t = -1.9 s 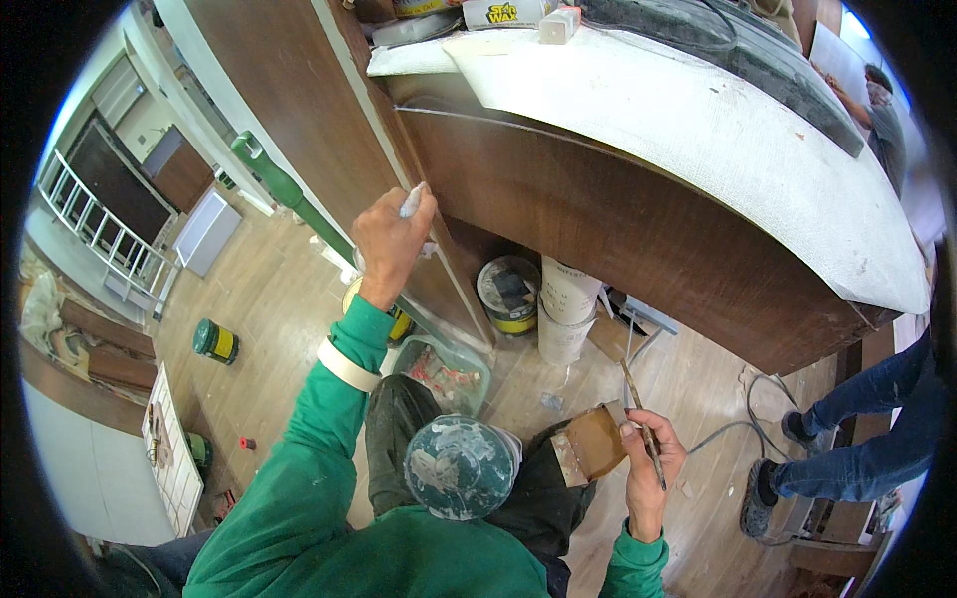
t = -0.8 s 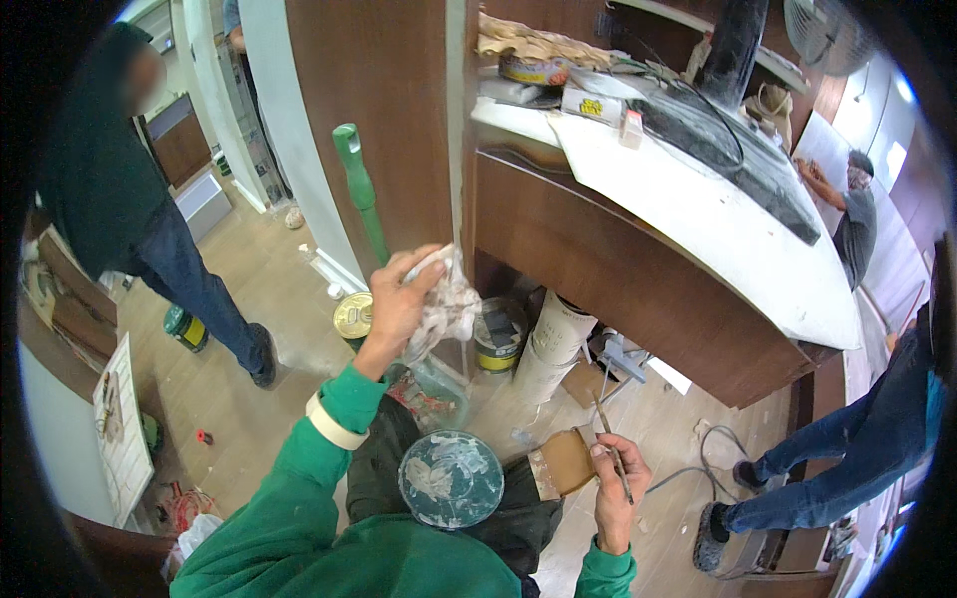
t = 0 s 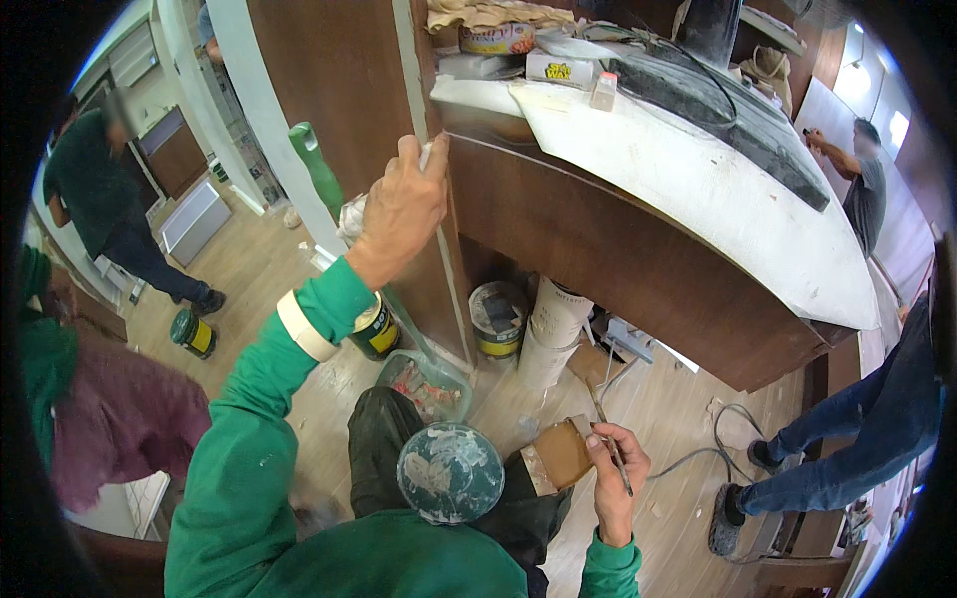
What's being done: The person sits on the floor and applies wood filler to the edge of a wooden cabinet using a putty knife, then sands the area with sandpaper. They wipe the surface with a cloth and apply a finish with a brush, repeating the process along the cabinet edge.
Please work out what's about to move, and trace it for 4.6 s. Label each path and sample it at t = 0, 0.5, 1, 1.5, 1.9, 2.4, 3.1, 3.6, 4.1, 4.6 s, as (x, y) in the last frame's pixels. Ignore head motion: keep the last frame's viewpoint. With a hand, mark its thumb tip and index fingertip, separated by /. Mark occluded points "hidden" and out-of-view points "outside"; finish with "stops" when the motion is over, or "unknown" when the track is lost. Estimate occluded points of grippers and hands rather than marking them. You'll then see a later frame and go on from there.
stained white rag: (353, 218) (381, 270) (426, 319) (459, 432) (425, 435) (412, 431) (411, 443) (406, 454) (365, 429) (342, 443)
small cardboard tray of brown paint: (561, 454) (566, 452) (560, 451) (490, 394) (436, 385) (414, 376) (425, 383) (418, 396) (372, 362) (345, 386)
thin paintbrush: (610, 441) (617, 440) (610, 438) (551, 387) (501, 380) (504, 402) (496, 405) (532, 388) (522, 303) (523, 16)
left hand: (434, 177)/(442, 136) (445, 261)/(454, 222) (420, 285)/(426, 277) (422, 372)/(464, 372) (390, 339)/(446, 345) (368, 330)/(426, 334) (388, 338)/(438, 348) (388, 341)/(434, 356) (328, 313)/(390, 318) (300, 341)/(358, 344)
right hand: (592, 440)/(595, 430) (598, 436)/(601, 427) (591, 436)/(595, 426) (523, 378)/(529, 364) (467, 366)/(481, 350) (494, 405)/(487, 380) (479, 414)/(466, 394) (535, 404)/(518, 378) (540, 318)/(526, 288) outside/(516, 1)

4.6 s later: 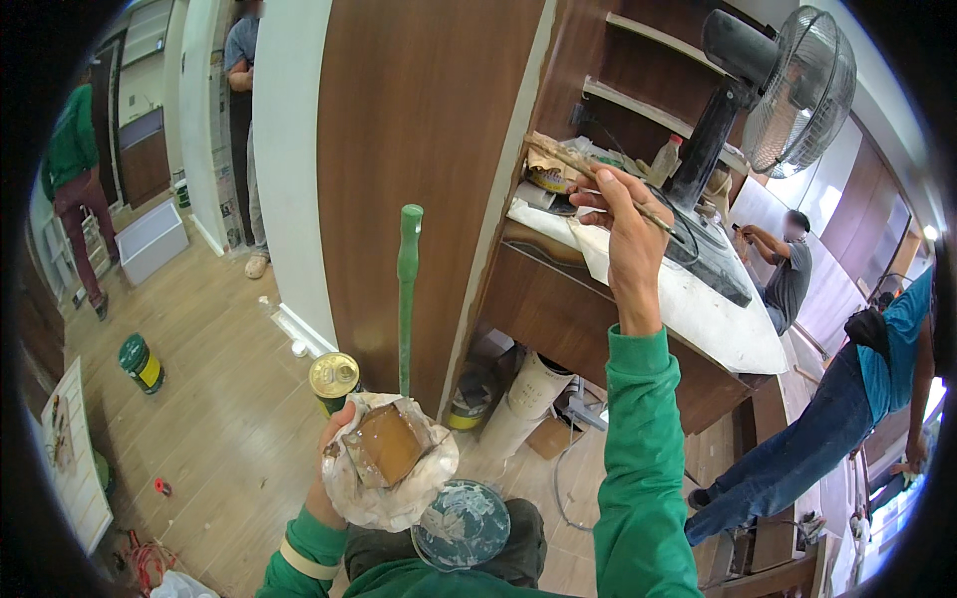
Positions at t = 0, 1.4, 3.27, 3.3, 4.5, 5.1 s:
thin paintbrush: (598, 182) (615, 121) (579, 215) (578, 219) (627, 222) (566, 219)
right hand: (607, 172)/(593, 166) (608, 111)/(599, 106) (568, 215)/(565, 201) (566, 221)/(563, 207) (626, 125)/(602, 156) (539, 175)/(527, 181)

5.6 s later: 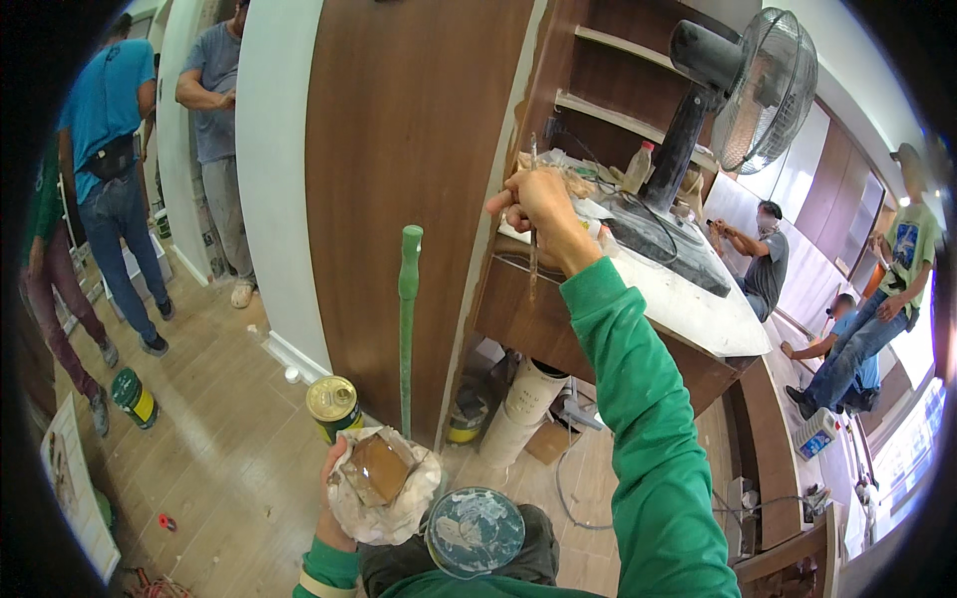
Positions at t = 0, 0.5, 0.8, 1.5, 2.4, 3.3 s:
stained white rag: (380, 517) (366, 521) (395, 480) (430, 476) outside outside
small cardboard tray of brown paint: (380, 466) (365, 470) (398, 428) (425, 368) outside outside
thin paintbrush: (534, 224) (620, 352) (601, 374) (611, 215) outside outside
left hand: (343, 436)/(381, 436) (328, 437)/(387, 439) (357, 379)/(428, 394) (336, 270)/(471, 322) outside outside
right hand: (511, 177)/(500, 191) (597, 306)/(576, 307) (570, 330)/(545, 360) (596, 169)/(558, 188) outside outside

